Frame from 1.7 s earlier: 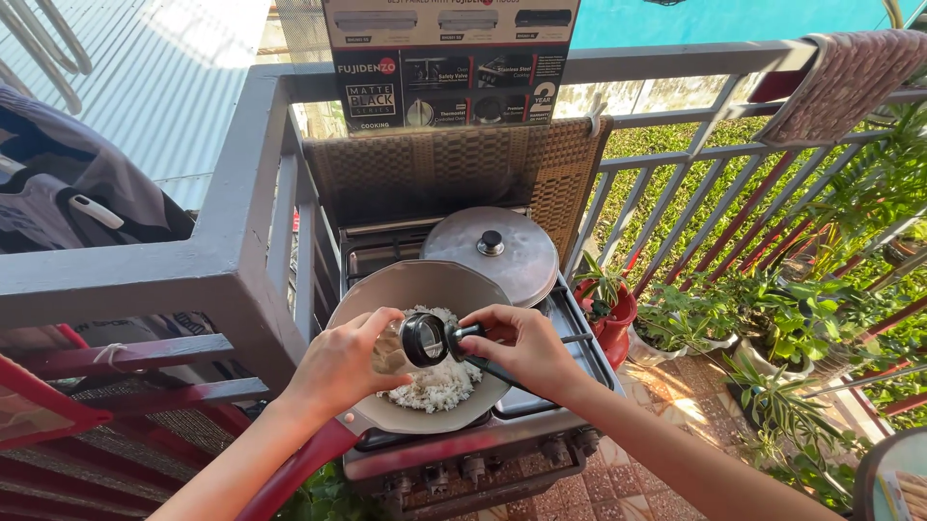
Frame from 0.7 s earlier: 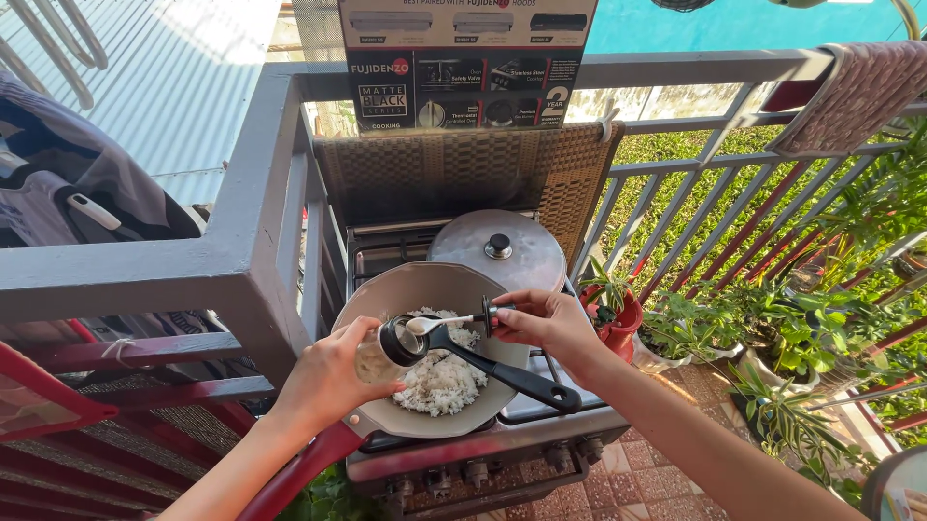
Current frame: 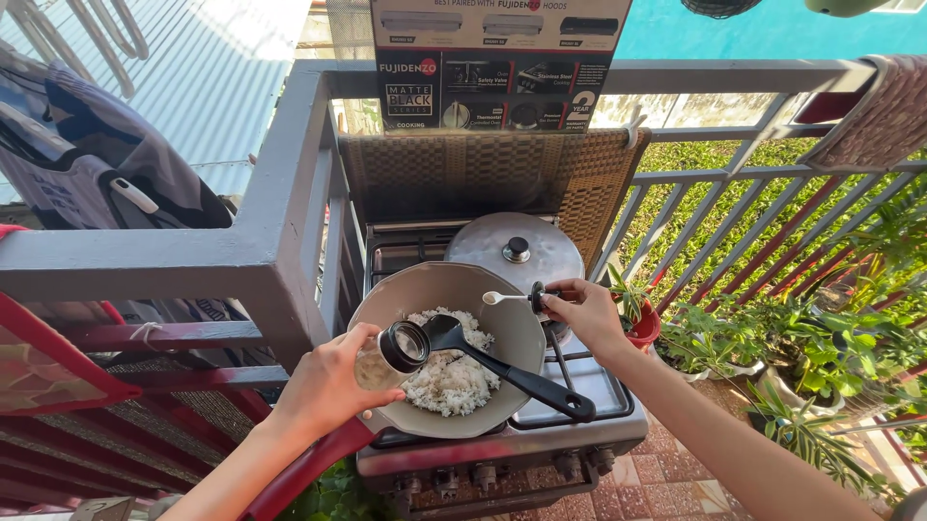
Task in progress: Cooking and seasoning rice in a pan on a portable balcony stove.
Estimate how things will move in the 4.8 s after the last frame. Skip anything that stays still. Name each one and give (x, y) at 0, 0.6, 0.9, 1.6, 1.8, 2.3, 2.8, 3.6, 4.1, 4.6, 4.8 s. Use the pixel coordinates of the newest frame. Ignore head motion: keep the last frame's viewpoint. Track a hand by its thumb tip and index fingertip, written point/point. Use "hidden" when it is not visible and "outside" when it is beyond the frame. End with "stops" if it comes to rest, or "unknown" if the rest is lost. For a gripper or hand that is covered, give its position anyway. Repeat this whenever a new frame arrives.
glass seasoning jar with black rim: (390, 355) (381, 362) (387, 360) (376, 355) (372, 354) (373, 354) (383, 355) (425, 353) (398, 351) (373, 352) (373, 352)
black jar lid with attached white spoon: (533, 298) (532, 308) (529, 304) (466, 290) (464, 285) (486, 325) (498, 345) (460, 328) (426, 325) (397, 324) (398, 322)
left hand: (402, 396)/(379, 330) (392, 404)/(368, 333) (400, 403)/(374, 332) (394, 395)/(363, 331) (391, 396)/(359, 327) (389, 393)/(361, 326) (396, 397)/(372, 328) (432, 397)/(410, 329) (414, 392)/(391, 333) (390, 393)/(363, 330) (392, 394)/(362, 329)
right hand: (547, 298)/(545, 291) (544, 308)/(544, 300) (541, 303)/(540, 294) (477, 291)/(477, 280) (473, 285)/(474, 276) (498, 328)/(495, 313) (511, 353)/(504, 332) (467, 329)/(465, 311) (527, 388)/(537, 351) (583, 407)/(548, 373) (576, 432)/(537, 399)

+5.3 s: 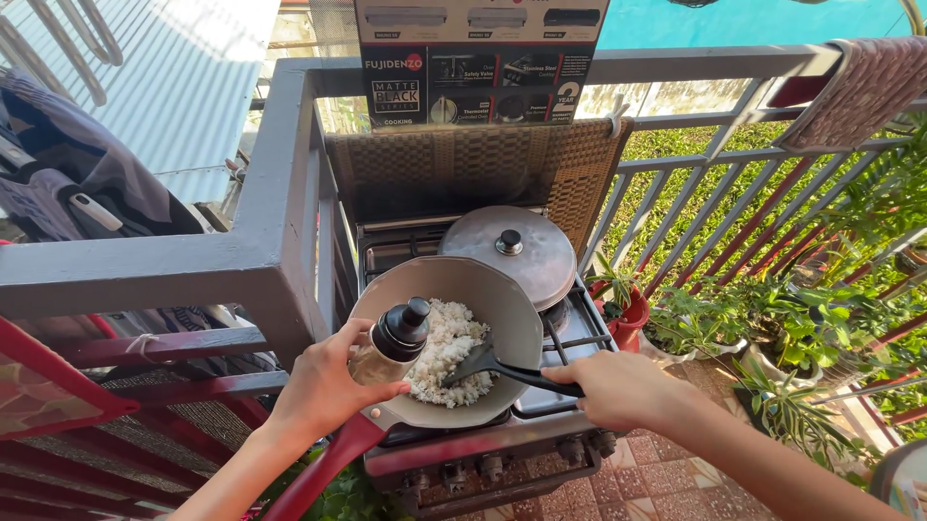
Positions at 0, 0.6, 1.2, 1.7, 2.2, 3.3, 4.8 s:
glass seasoning jar with black rim: (385, 352) (377, 352) (376, 352) (382, 352) (414, 353) (445, 351) outside
black jar lid with attached white spoon: (410, 318) (402, 318) (402, 319) (406, 319) (440, 322) (479, 335) outside
black spatula: (511, 372) (490, 333) (509, 343) (518, 360) (490, 348) hidden hidden
left hand: (406, 388)/(380, 328) (401, 389)/(368, 322) (399, 389)/(366, 325) (405, 390)/(373, 328) (432, 392)/(405, 327) (457, 384)/(436, 324) outside
right hand: (582, 404)/(547, 374) (538, 363)/(510, 330) (584, 367)/(541, 343) (591, 406)/(569, 349) (497, 343)/(491, 288) (477, 343)/(479, 324) outside

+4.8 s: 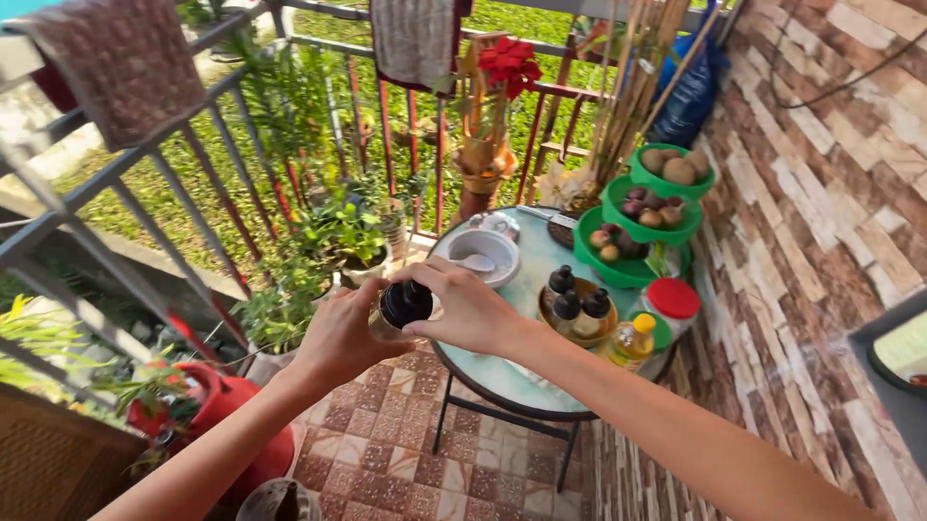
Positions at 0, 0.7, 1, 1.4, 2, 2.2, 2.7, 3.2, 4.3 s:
glass seasoning jar with black rim: (395, 311) (517, 224) (554, 213) (609, 203) (602, 244) (597, 256) hidden hidden hidden
black jar lid with attached white spoon: (411, 298) (530, 216) (568, 206) (621, 193) (604, 235) (599, 247) hidden hidden hidden
left hand: (411, 349)/(385, 286) (514, 257)/(516, 212) (550, 245)/(555, 201) (585, 222)/(597, 182) (579, 213)/(588, 187) (579, 212)/(586, 186) (567, 206)/(574, 182) (492, 182)/(500, 154) (120, 436)/(80, 381)
right hand: (409, 335)/(393, 280) (520, 235)/(526, 198) (555, 221)/(566, 186) (612, 211)/(621, 181) (601, 251)/(605, 227) (599, 262)/(602, 237) (589, 247)/(592, 227) (531, 165)/(522, 139) (146, 368)/(86, 343)

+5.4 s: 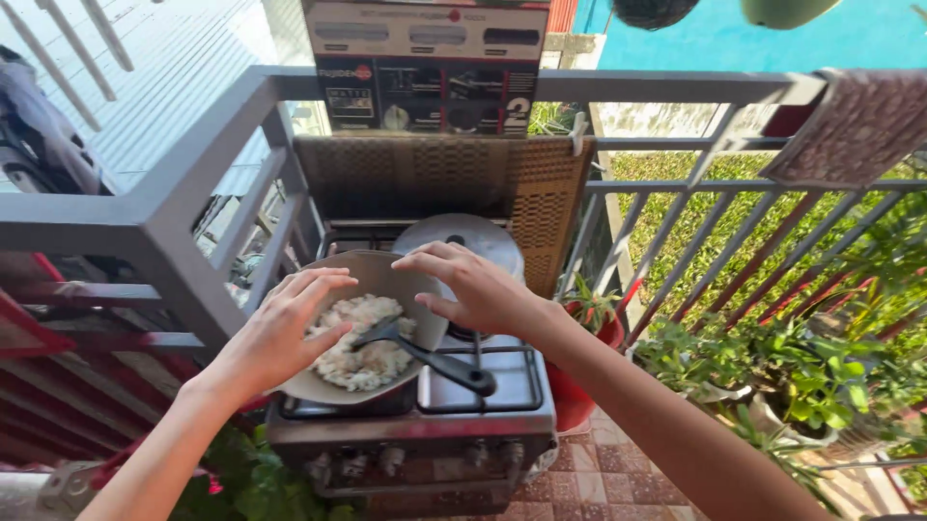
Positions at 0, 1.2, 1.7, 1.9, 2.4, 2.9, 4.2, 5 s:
black spatula: (423, 356) (383, 335) (368, 335) (361, 336) (350, 326) (351, 326) (357, 339) (351, 324)
left hand: (349, 330)/(351, 281) (236, 404)/(230, 378) (232, 403)/(232, 380) (225, 404)/(227, 381) (224, 407)/(226, 382) stops
right hand: (419, 302)/(395, 266) (442, 384)/(438, 336) (401, 381)/(410, 357) (400, 369)/(407, 347) (394, 353)/(389, 334) (394, 362)/(391, 330) (394, 349)/(399, 358) (402, 339)/(416, 341)

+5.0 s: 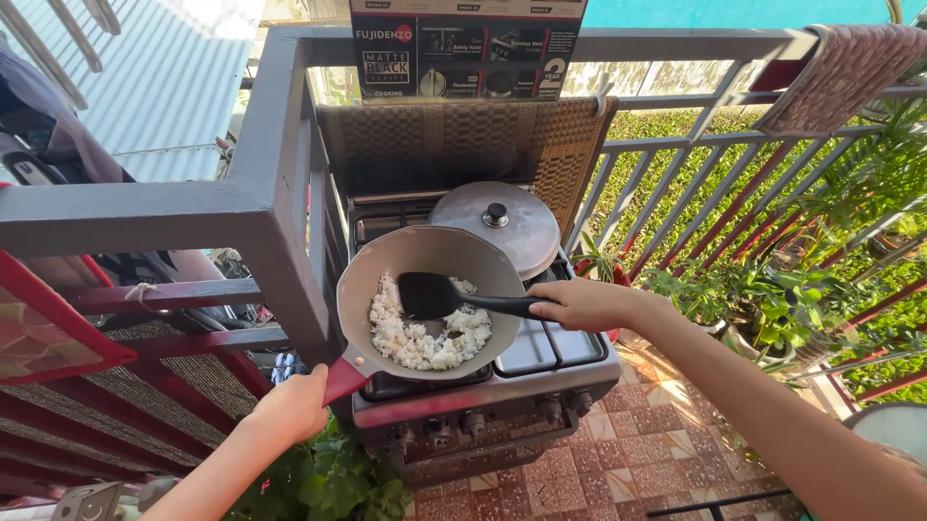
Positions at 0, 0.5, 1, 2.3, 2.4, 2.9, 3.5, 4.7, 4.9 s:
black spatula: (475, 301) (467, 301) (454, 293) (511, 260) (490, 273) (499, 276) (506, 320) (472, 319) (466, 332)
right hand: (533, 310)/(534, 311) (518, 303)/(527, 316) (490, 278)/(505, 295) (544, 270)/(554, 272) (532, 281)/(542, 279) (554, 288)/(550, 280) (535, 307)/(543, 330) (526, 341)/(531, 329) (511, 356)/(524, 347)

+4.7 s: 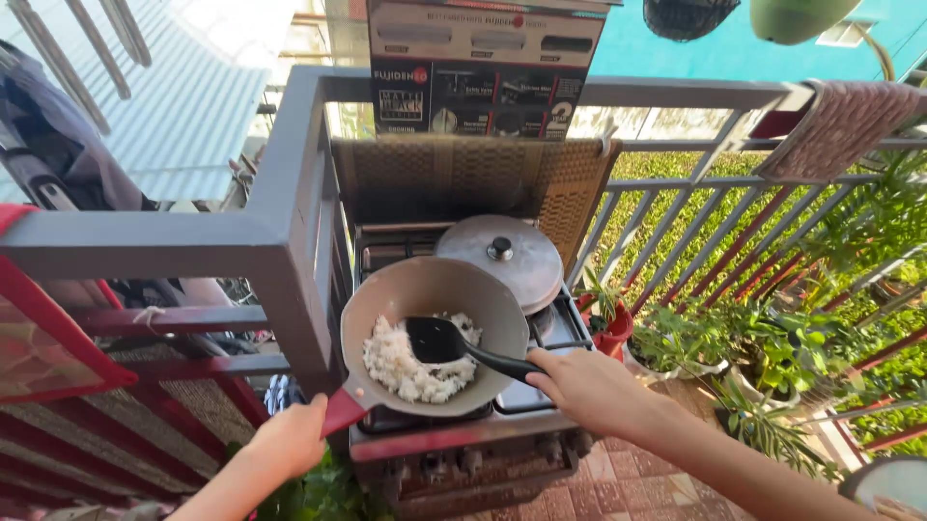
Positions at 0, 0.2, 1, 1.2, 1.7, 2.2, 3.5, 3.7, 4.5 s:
black spatula: (475, 353) (469, 365) (457, 322) (477, 322) (524, 307) (496, 333) (460, 370) (488, 350) (468, 341)
right hand: (529, 377)/(534, 364) (514, 391)/(527, 381) (485, 322)/(497, 326) (511, 325)/(528, 339) (548, 318)/(557, 320) (543, 355)/(545, 347) (507, 391)/(520, 384) (533, 376)/(545, 372) (510, 348)/(514, 342)

